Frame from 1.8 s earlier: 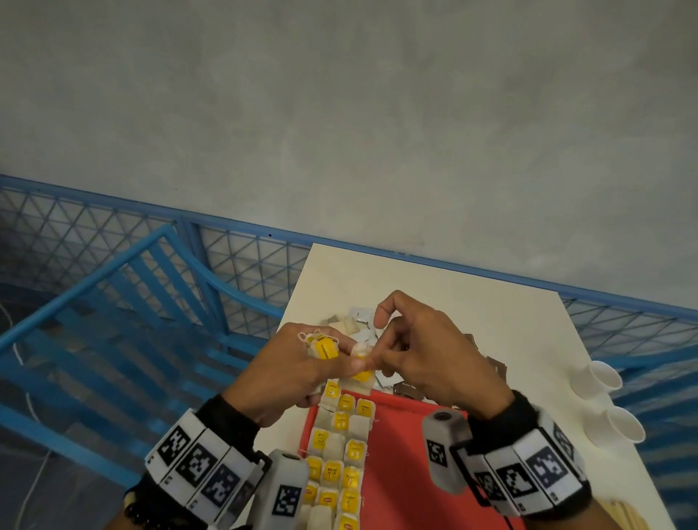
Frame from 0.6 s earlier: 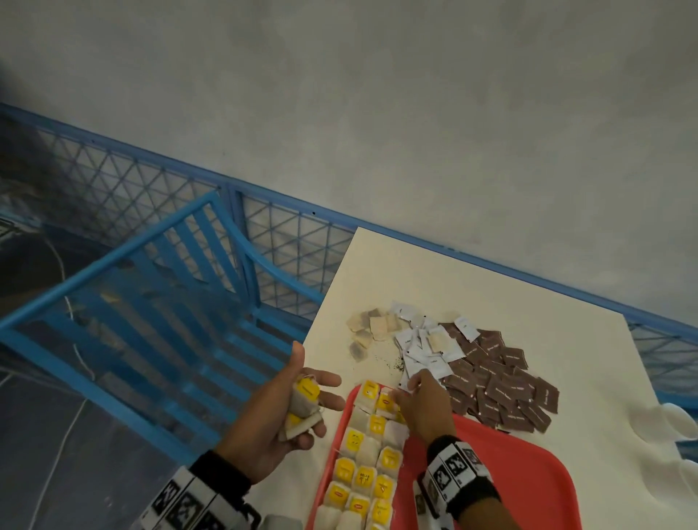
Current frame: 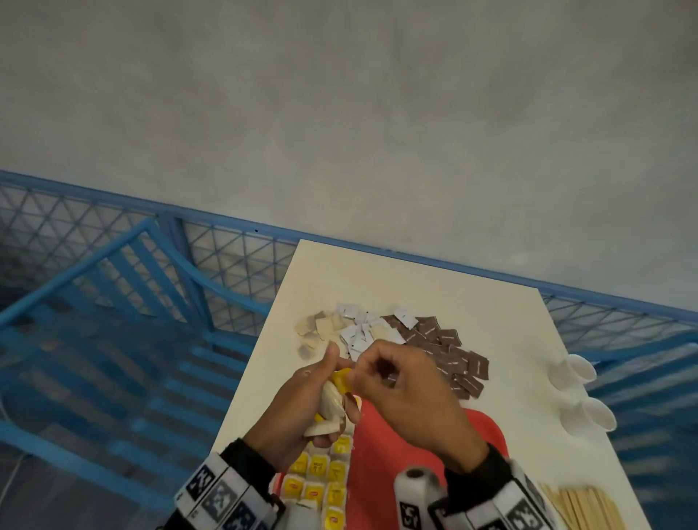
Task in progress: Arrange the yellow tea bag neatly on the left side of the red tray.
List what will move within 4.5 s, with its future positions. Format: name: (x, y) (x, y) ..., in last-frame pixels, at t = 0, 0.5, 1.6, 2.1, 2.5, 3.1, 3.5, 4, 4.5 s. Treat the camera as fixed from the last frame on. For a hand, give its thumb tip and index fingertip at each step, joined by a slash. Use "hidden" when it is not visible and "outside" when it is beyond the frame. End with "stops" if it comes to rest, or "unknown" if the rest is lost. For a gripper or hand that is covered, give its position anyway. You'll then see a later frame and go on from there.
yellow-tagged tea bag: (333, 398) (357, 397) (372, 359) (362, 372) (351, 350) (350, 398) stops
yellow-tagged tea bag: hidden hidden hidden hidden hidden hidden (251, 422) (313, 429) (339, 430)
bunch of yellow-tagged tea bags: (327, 414) (343, 407) (333, 359) (316, 372) (303, 361) (238, 410) (250, 419) (311, 423) (333, 431)
left hand: (337, 342)/(365, 375) (368, 350)/(385, 386) (370, 356)/(359, 383) (348, 366)/(349, 364) (337, 350)/(341, 353) (262, 379)/(282, 401) (239, 355)/(296, 390) (307, 349)/(351, 387) (339, 351)/(365, 394)
right hand: (346, 377)/(359, 386) (420, 293)/(406, 286) (455, 274)/(451, 270) (365, 359)/(369, 357) (354, 348)/(356, 355) (352, 399)/(361, 408) (348, 381)/(362, 383) (305, 429)/(309, 396) (327, 431)/(341, 412)

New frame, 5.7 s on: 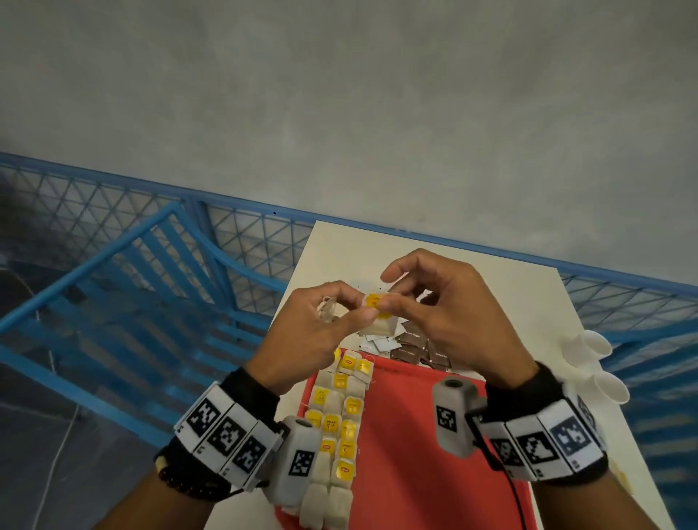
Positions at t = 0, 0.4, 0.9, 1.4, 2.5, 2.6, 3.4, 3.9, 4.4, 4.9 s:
yellow-tagged tea bag: (377, 314) (341, 305) (327, 381) (317, 366) hidden hidden hidden hidden (323, 370) (323, 370)
yellow-tagged tea bag: hidden hidden hidden (231, 395) (326, 383) (335, 366) (366, 312) (375, 297) (361, 335) (344, 376)
bunch of yellow-tagged tea bags: (326, 309) (301, 307) (229, 376) (225, 396) (315, 387) (316, 382) (326, 320) (327, 307) (278, 331) (246, 420)
left hand: (372, 307)/(369, 310) (339, 303)/(334, 308) (262, 365)/(265, 375) (222, 334)/(268, 366) (327, 332)/(351, 362) (327, 328)/(354, 356) (364, 303)/(368, 308) (369, 298)/(367, 298) (313, 318)/(316, 323) (252, 373)/(278, 415)
right hand: (379, 298)/(386, 280) (350, 312)/(350, 305) (340, 395)/(347, 399) (322, 376)/(337, 373) (320, 363)/(326, 364) (335, 348)/(344, 350) (392, 297)/(387, 296) (388, 283)/(385, 286) (364, 338)/(367, 348) (341, 381)/(350, 386)

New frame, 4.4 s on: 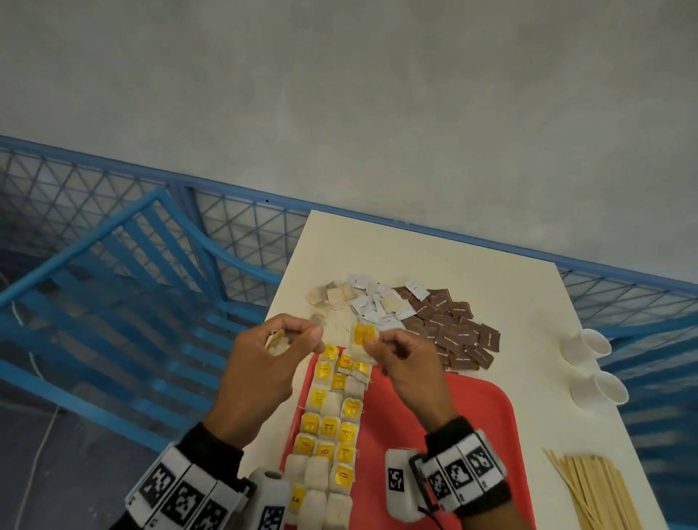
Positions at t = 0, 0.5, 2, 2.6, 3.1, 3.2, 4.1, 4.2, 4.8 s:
yellow-tagged tea bag: (363, 340) (340, 376) hidden hidden (341, 379) stops
yellow-tagged tea bag: hidden hidden (346, 378) (363, 362) (292, 357) (272, 372) (329, 368) (330, 370) (363, 388)
yellow-tagged tea bag: hidden hidden (300, 419) (329, 356) (271, 320) (252, 332) (282, 368) (286, 372) (274, 401)
bunch of yellow-tagged tea bags: (277, 342) (242, 436) hidden hidden hidden hidden hidden hidden hidden
left hand: (316, 327)/(318, 333) (248, 385)/(275, 428) (310, 367)/(337, 394) (384, 384)/(388, 342) (321, 341)/(312, 349) (300, 354)/(290, 367) (315, 350)/(326, 363) (323, 353)/(330, 364) (295, 371)/(306, 381)
right hand: (367, 345)/(371, 354) (339, 382)/(349, 388) (350, 380)/(354, 386) (376, 370)/(377, 373) (355, 421)/(354, 445) (360, 443)/(357, 457) (341, 360)/(342, 348) (340, 357)/(350, 346) (365, 386)/(374, 397)

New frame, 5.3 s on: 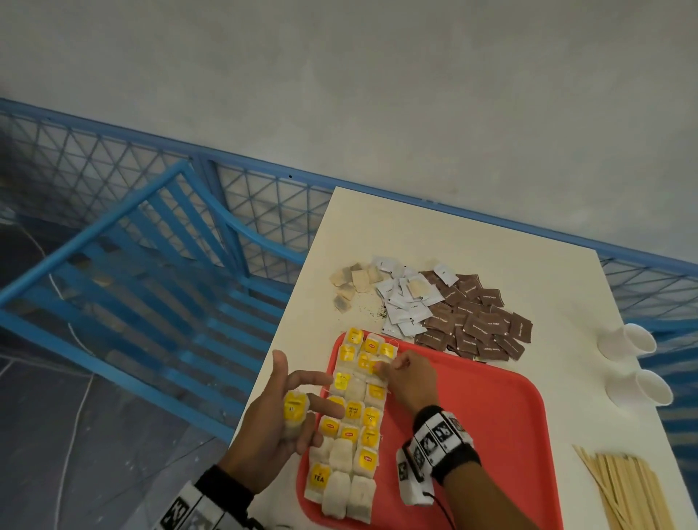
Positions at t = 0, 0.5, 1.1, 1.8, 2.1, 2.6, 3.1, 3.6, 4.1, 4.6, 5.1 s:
yellow-tagged tea bag: (294, 412) (335, 389) (373, 375) (361, 350) (365, 359) (347, 367) (359, 358) (364, 361) stops
bunch of beige tea bags: (354, 282) (354, 282) (354, 282) (354, 282) (354, 282) (354, 282) (354, 282) (354, 282) (354, 282) (349, 272) (311, 295)
left hand: (279, 351)/(335, 383) (348, 380)/(379, 393) (378, 379)/(376, 378) (372, 365)/(365, 357) (325, 382)/(326, 384) (291, 401)/(289, 410) (317, 340)/(307, 356) (332, 280)/(332, 283) (362, 279)/(341, 267) (347, 267)/(338, 266) (316, 297)/(313, 288)
right hand: (379, 365)/(395, 371) (348, 388)/(355, 395) (384, 370)/(384, 367) (366, 347)/(370, 347) (365, 358)/(372, 362) (345, 371)/(346, 374) (358, 350)/(359, 356) (412, 288)/(423, 283) (404, 276)/(411, 281) (379, 280)/(373, 284) (353, 283)/(351, 280)

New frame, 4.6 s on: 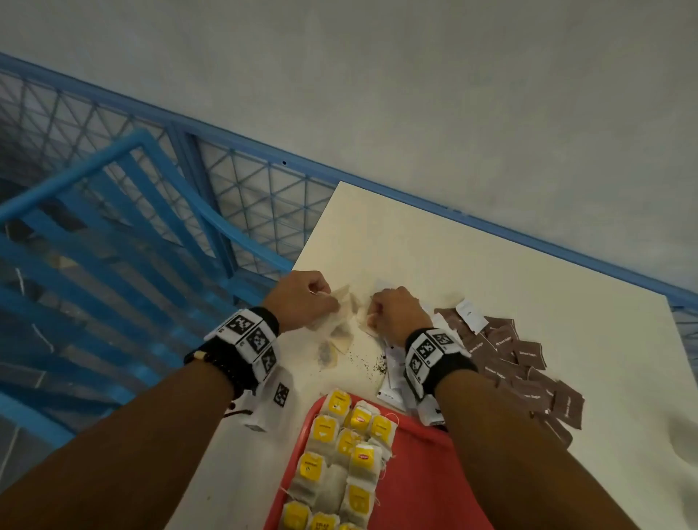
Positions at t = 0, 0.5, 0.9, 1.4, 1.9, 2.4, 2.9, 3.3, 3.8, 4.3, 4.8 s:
bunch of beige tea bags: (339, 311) (281, 344) (262, 368) (256, 401) (324, 497) outside outside outside outside outside outside
left hand: (338, 303)/(325, 301) (288, 346)/(286, 332) (264, 369)/(287, 345) (272, 360)/(292, 373) (343, 408)/(375, 444) outside outside outside outside outside outside
right hand: (382, 320)/(373, 325) (346, 319)/(345, 314) (329, 322)/(332, 322) (346, 344)/(340, 354) outside/(312, 427) outside outside outside outside outside unknown

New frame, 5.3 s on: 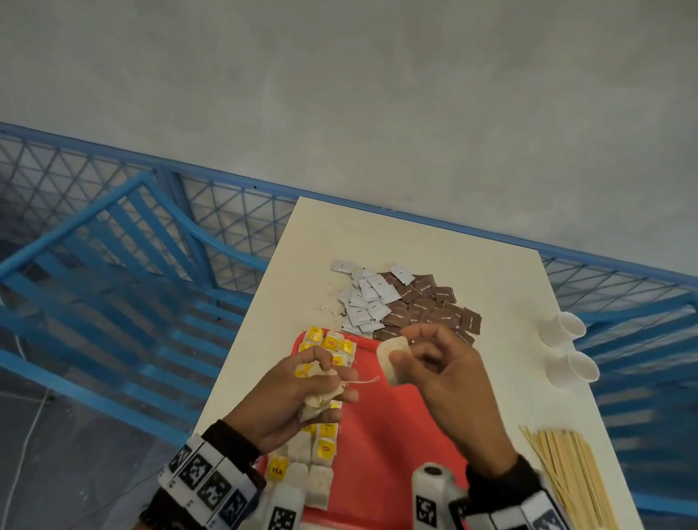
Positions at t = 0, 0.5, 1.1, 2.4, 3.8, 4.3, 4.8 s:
bunch of beige tea bags: (318, 390) (292, 349) (285, 345) (216, 402) (284, 395) (285, 364) (268, 387)
plain beige tea bag: (393, 358) (338, 368) (324, 356) (316, 378) hidden hidden (312, 373)
yellow-tagged tea bag: hidden hidden hidden hidden (321, 363) (324, 368) (336, 384)
left hand: (344, 377)/(331, 373) (340, 350)/(332, 360) (323, 329)/(325, 349) (222, 363)/(241, 387) (320, 362)/(324, 376) (326, 362)/(323, 369) (300, 381)/(297, 394)
right hand: (395, 355)/(402, 339) (352, 378)/(357, 351) (307, 372)/(323, 344) (316, 376)/(323, 375) (321, 386)/(311, 378) (329, 350)/(329, 348) (341, 376)/(341, 381)

